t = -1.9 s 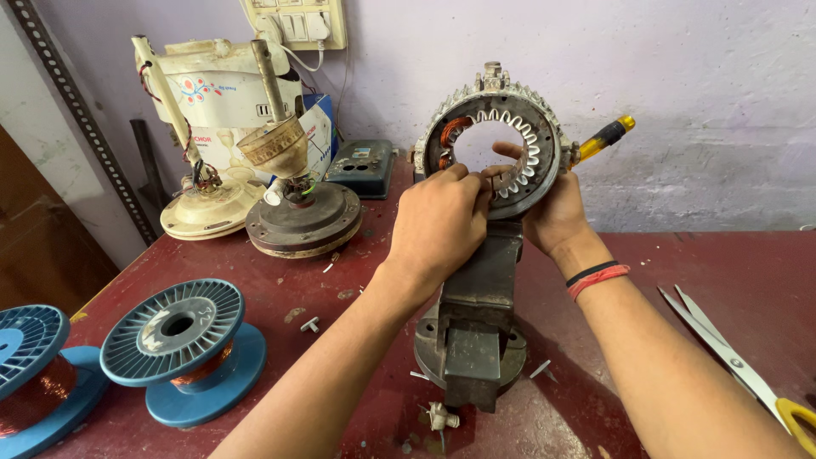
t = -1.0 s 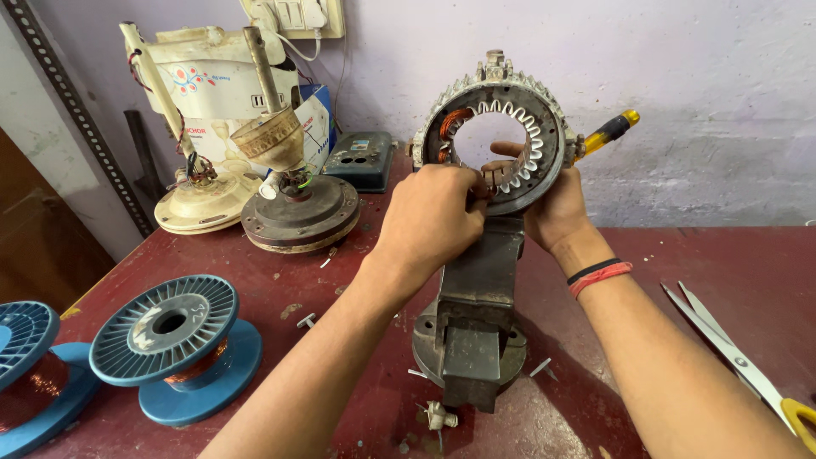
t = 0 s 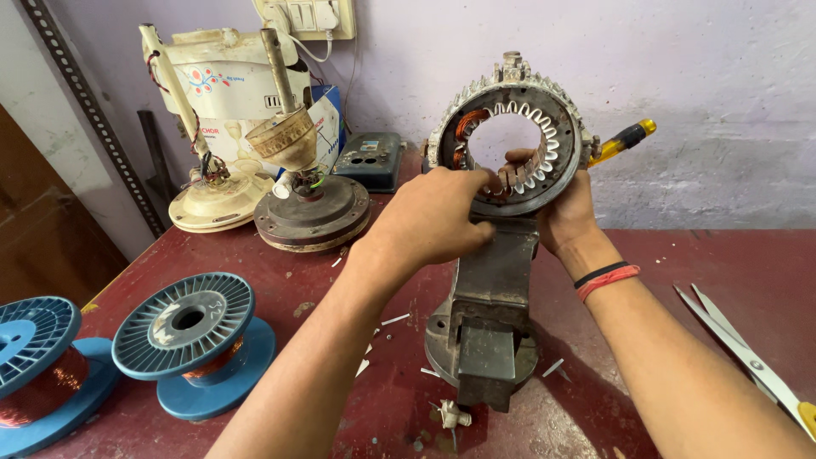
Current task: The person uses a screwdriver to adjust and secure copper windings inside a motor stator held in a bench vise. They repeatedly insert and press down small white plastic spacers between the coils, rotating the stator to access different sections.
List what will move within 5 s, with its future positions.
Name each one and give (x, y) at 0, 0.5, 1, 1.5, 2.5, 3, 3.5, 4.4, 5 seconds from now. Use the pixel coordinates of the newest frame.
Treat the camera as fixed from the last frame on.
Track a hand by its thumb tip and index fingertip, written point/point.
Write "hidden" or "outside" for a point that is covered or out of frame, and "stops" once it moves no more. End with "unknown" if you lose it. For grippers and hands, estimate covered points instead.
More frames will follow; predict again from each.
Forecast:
yellow and black screwdriver: (604, 152) (602, 145) (637, 139) (772, 65) (617, 162) (610, 135) (605, 149) (614, 135) (736, 152)
left hand: (483, 226)/(491, 191) (495, 201)/(492, 187) (509, 194)/(511, 184) (592, 88)/(579, 61) (497, 107)/(468, 130) (500, 110)/(466, 129) (503, 148)/(440, 139) (517, 141)/(494, 119) (518, 140)/(504, 117)
right hand: (554, 151)/(513, 155) (549, 154)/(518, 157) (574, 148)/(535, 150) (666, 101)/(621, 93) (564, 169)/(546, 158) (557, 146)/(530, 142) (564, 156)/(533, 154) (551, 156)/(522, 160) (679, 118)/(642, 143)

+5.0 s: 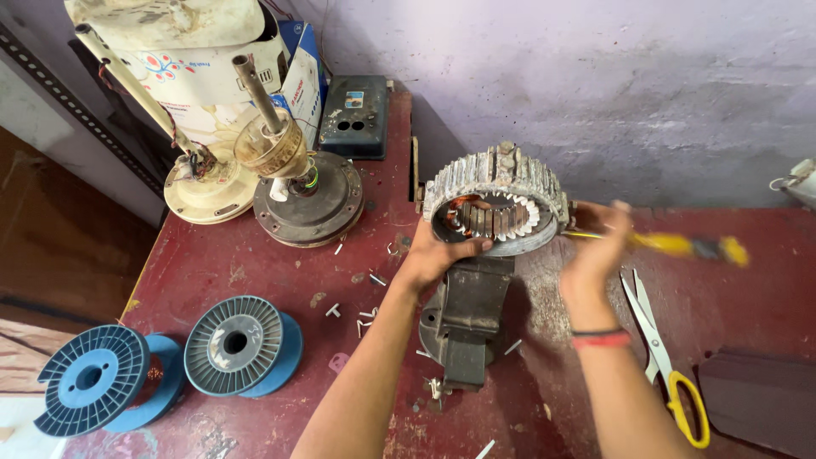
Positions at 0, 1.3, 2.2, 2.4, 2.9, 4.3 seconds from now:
yellow and black screwdriver: (653, 242) (565, 353) (538, 340) (503, 339) (495, 310) (492, 328)
right hand: (624, 205)/(596, 208) (516, 288)/(527, 281) (501, 276)/(509, 278) (488, 276)/(499, 283) (485, 255)/(491, 261) (489, 273)/(495, 274)

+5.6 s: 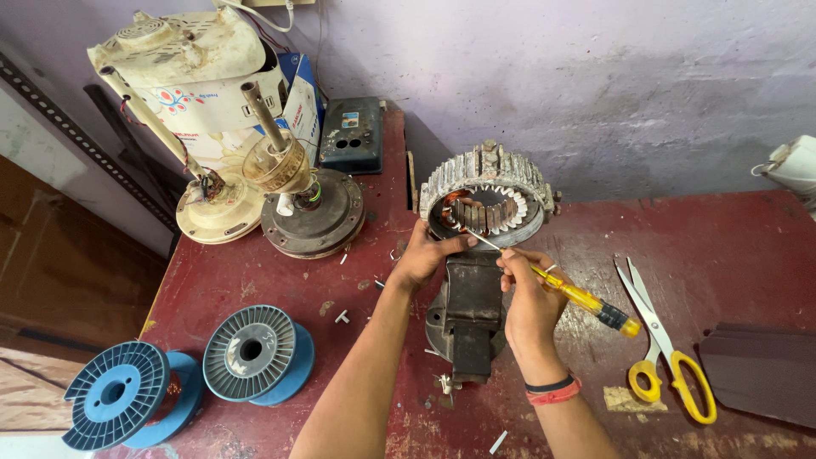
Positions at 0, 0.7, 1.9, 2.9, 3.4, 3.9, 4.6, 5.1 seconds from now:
yellow and black screwdriver: (567, 289) (547, 301) (475, 291) (509, 265) (503, 253) (486, 313) (466, 292) (462, 282)
left hand: (476, 243)/(474, 211) (470, 241)/(468, 215) (464, 238)/(464, 222) (471, 239)/(471, 213) (468, 238)/(462, 216) (471, 239)/(470, 208) (462, 239)/(458, 215) (457, 237)/(447, 219)
right hand: (512, 253)/(513, 255) (495, 261)/(496, 259) (460, 249)/(467, 251) (480, 228)/(481, 232) (475, 224)/(477, 230) (465, 263)/(474, 262) (455, 247)/(463, 243) (450, 241)/(457, 241)

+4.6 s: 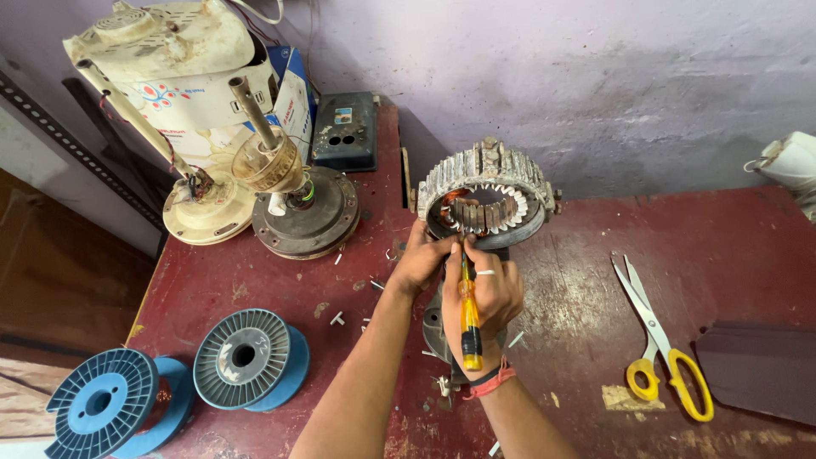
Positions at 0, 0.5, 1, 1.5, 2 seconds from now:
yellow and black screwdriver: (468, 296) (464, 285) (467, 301) (470, 296) (488, 302)

